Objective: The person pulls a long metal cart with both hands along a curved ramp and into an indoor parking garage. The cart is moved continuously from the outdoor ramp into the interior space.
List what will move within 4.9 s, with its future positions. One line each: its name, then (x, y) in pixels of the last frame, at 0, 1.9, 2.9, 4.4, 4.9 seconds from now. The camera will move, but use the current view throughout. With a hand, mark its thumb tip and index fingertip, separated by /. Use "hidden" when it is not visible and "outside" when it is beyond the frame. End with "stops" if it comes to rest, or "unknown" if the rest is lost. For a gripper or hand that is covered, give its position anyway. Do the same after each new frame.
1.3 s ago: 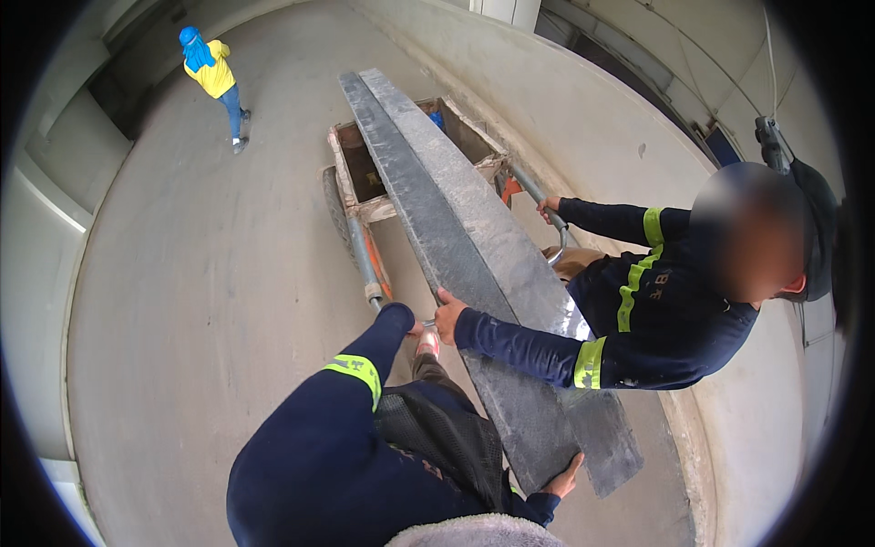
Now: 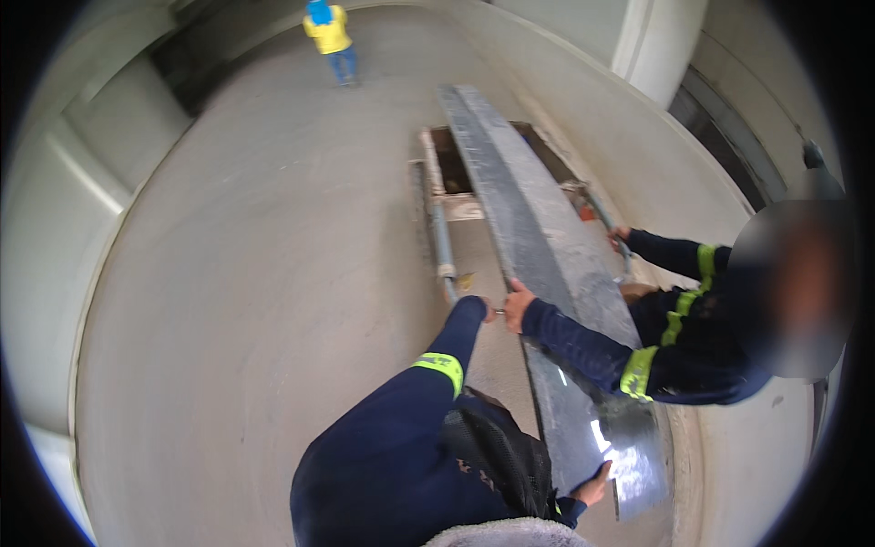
two-wheeled metal handcart: (465, 202) (485, 241) (488, 175) (486, 170) (503, 183)
stack of long gray stone slabs: (543, 260) (566, 304) (561, 224) (553, 213) (570, 225)
left hand: (487, 319)/(485, 316) (501, 334)/(496, 332) (513, 287)/(505, 284) (517, 284)/(509, 285) (517, 290)/(512, 287)
right hand: (611, 461)/(594, 468) (618, 468)/(610, 464) (643, 414)/(631, 419) (636, 420)/(628, 421) (636, 416)/(626, 411)

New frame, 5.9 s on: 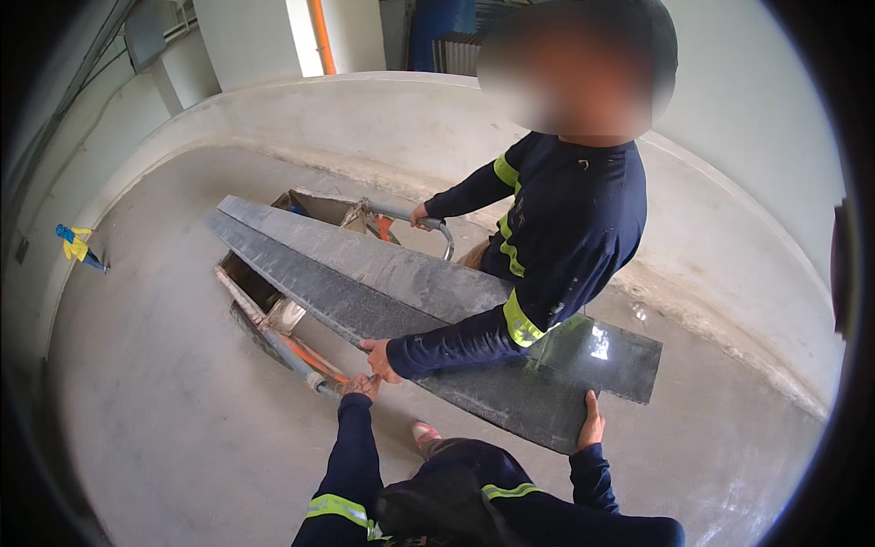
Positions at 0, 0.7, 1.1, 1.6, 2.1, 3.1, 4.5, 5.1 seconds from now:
two-wheeled metal handcart: (287, 309) (246, 305) (247, 296) (230, 305) (270, 302) (238, 323) (218, 272) (233, 308)
stack of long gray stone slabs: (396, 304) (323, 291) (316, 282) (304, 287) (355, 291) (305, 322) (298, 257) (308, 298)
left hand: (380, 374)/(367, 382) (352, 381)/(341, 385) (340, 380)/(336, 381) (326, 391)/(325, 391) (357, 385)/(353, 383) (326, 401)/(325, 398) (296, 351)/(294, 354) (313, 371)/(314, 372)
right hand: (595, 394)/(578, 402) (588, 421)/(575, 425) (557, 415)/(550, 421) (565, 440)/(559, 426) (571, 421)/(568, 412) (515, 463)/(524, 449) (499, 376)/(507, 391) (494, 396)/(497, 395)

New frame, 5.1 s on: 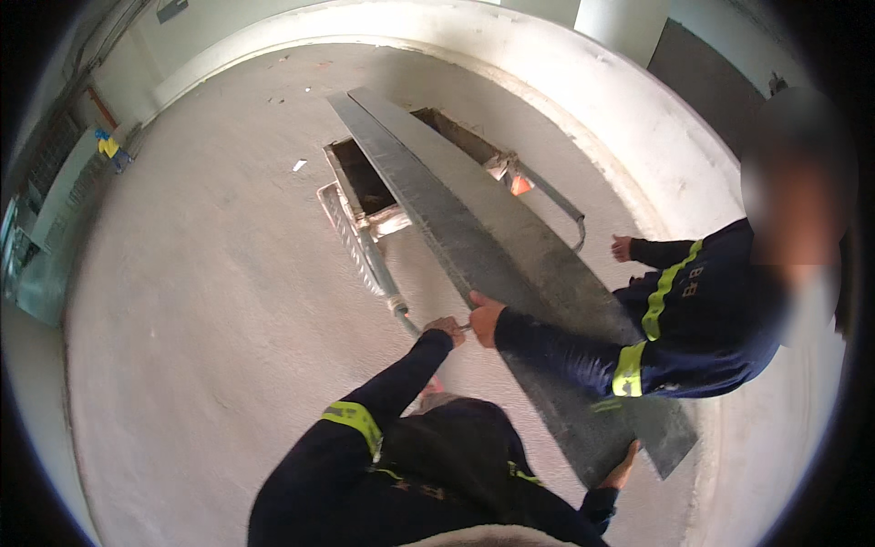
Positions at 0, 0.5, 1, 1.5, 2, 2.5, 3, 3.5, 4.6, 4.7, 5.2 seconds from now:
two-wheeled metal handcart: (391, 215) (362, 199) (344, 182) (366, 195) (405, 172) (304, 191) (278, 228) (352, 222) (325, 249) (320, 254) (318, 212)
stack of long gray stone slabs: (499, 253) (457, 224) (431, 198) (483, 227) (520, 209) (390, 200) (349, 230) (465, 255) (432, 288) (424, 292) (434, 236)
left hand: (459, 325)/(454, 324) (430, 319)/(427, 318) (417, 307)/(416, 309) (446, 318)/(440, 316) (480, 294)/(464, 294) (394, 328)/(390, 330) (369, 388)/(373, 378) (436, 354)/(427, 349) (412, 373)/(408, 368) (406, 376)/(403, 371) (408, 355)/(399, 351)
right hand: (641, 438)/(624, 431) (602, 448)/(597, 441) (579, 444)/(574, 437) (645, 421)/(628, 430) (681, 393)/(654, 406) (580, 436)/(569, 439) (368, 385)/(390, 378) (629, 491)/(607, 487) (603, 524)/(585, 512) (595, 532)/(582, 515) (618, 499)/(594, 502)

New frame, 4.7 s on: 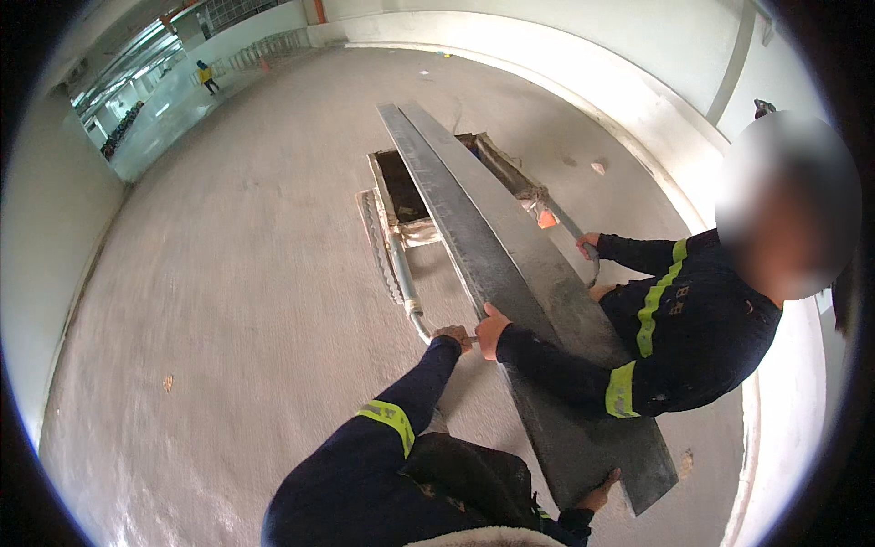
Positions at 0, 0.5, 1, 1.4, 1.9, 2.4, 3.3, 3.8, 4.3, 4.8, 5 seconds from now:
two-wheeled metal handcart: (421, 228) (431, 196) (429, 202) (438, 189) (453, 210) (378, 239) (371, 240) (415, 209) (373, 216) (387, 215) (377, 214)
stack of long gray stone slabs: (509, 265) (515, 235) (512, 235) (515, 221) (537, 252) (461, 282) (467, 291) (503, 260) (458, 249) (464, 233) (452, 227)
left hand: (465, 342)/(460, 340) (477, 319)/(466, 318) (479, 313)/(469, 310) (469, 307)/(463, 306) (483, 321)/(477, 320) (420, 351)/(418, 343) (410, 353)/(408, 348) (448, 327)/(443, 326) (420, 333)/(420, 330) (434, 328)/(433, 325) (424, 319)/(422, 319)
right hand: (623, 467)/(602, 469) (636, 444)/(611, 460) (636, 417)/(614, 420) (631, 411)/(620, 419) (634, 417)/(619, 437) (560, 474)/(551, 476) (567, 467)/(558, 479) (604, 435)/(595, 446) (572, 443)/(569, 448) (578, 415)/(580, 420) (567, 399)/(568, 408)

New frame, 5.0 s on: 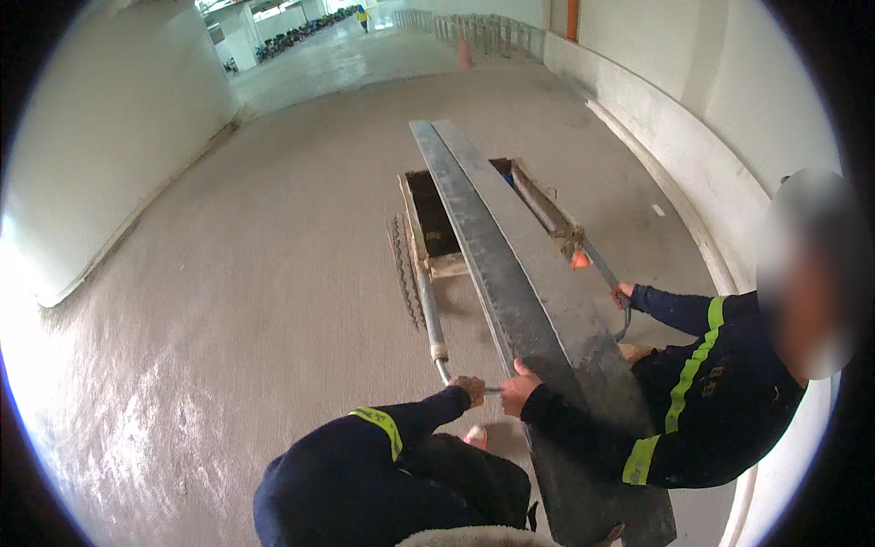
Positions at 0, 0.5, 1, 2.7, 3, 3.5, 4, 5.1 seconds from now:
two-wheeled metal handcart: (448, 261) (443, 251) (452, 255) (439, 252) (445, 255) (438, 251) (449, 231) (442, 232)
stack of long gray stone slabs: (533, 295) (535, 299) (540, 306) (524, 299) (526, 303) (524, 297) (536, 275) (533, 284)
left hand: (480, 393)/(477, 391) (473, 388)/(466, 388) (483, 396)/(478, 395) (464, 387)/(459, 385) (465, 399)/(460, 397) (466, 385)/(462, 381) (477, 365)/(472, 358) (467, 364)/(463, 351)
right hand: (617, 503)/(610, 507) (625, 527)/(608, 527) (632, 532)/(620, 541) (611, 522)/(598, 526) (606, 532)/(598, 537) (620, 514)/(604, 521) (602, 524)/(595, 524) (604, 514)/(598, 507)

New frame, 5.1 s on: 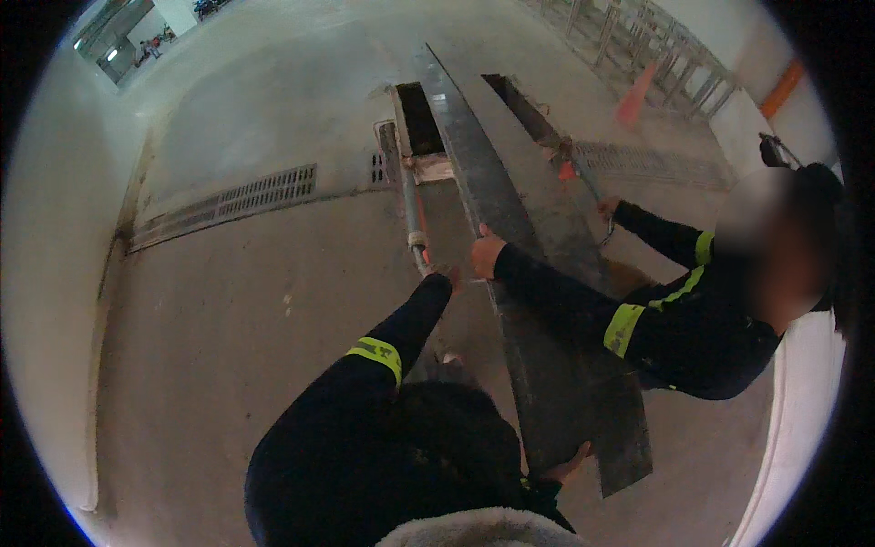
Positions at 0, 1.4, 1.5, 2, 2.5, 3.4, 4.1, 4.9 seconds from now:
two-wheeled metal handcart: (433, 164) (456, 176) (461, 174) (437, 175) (444, 176) (429, 172) (431, 167) (427, 186)
stack of long gray stone slabs: (522, 219) (552, 237) (554, 232) (531, 232) (534, 232) (514, 234) (515, 220) (507, 232)
left hand: (456, 293)/(453, 280) (502, 306)/(501, 308) (507, 319)/(501, 317) (471, 318)/(466, 313) (484, 316)/(479, 312) (452, 318)/(447, 314) (462, 308)/(456, 304) (460, 315)/(453, 308)
right hand: (580, 452)/(576, 444) (635, 469)/(640, 461) (634, 477)/(636, 468) (603, 489)/(601, 481) (612, 481)/(611, 473) (572, 498)/(570, 489) (590, 486)/(596, 477) (588, 462)/(583, 447)

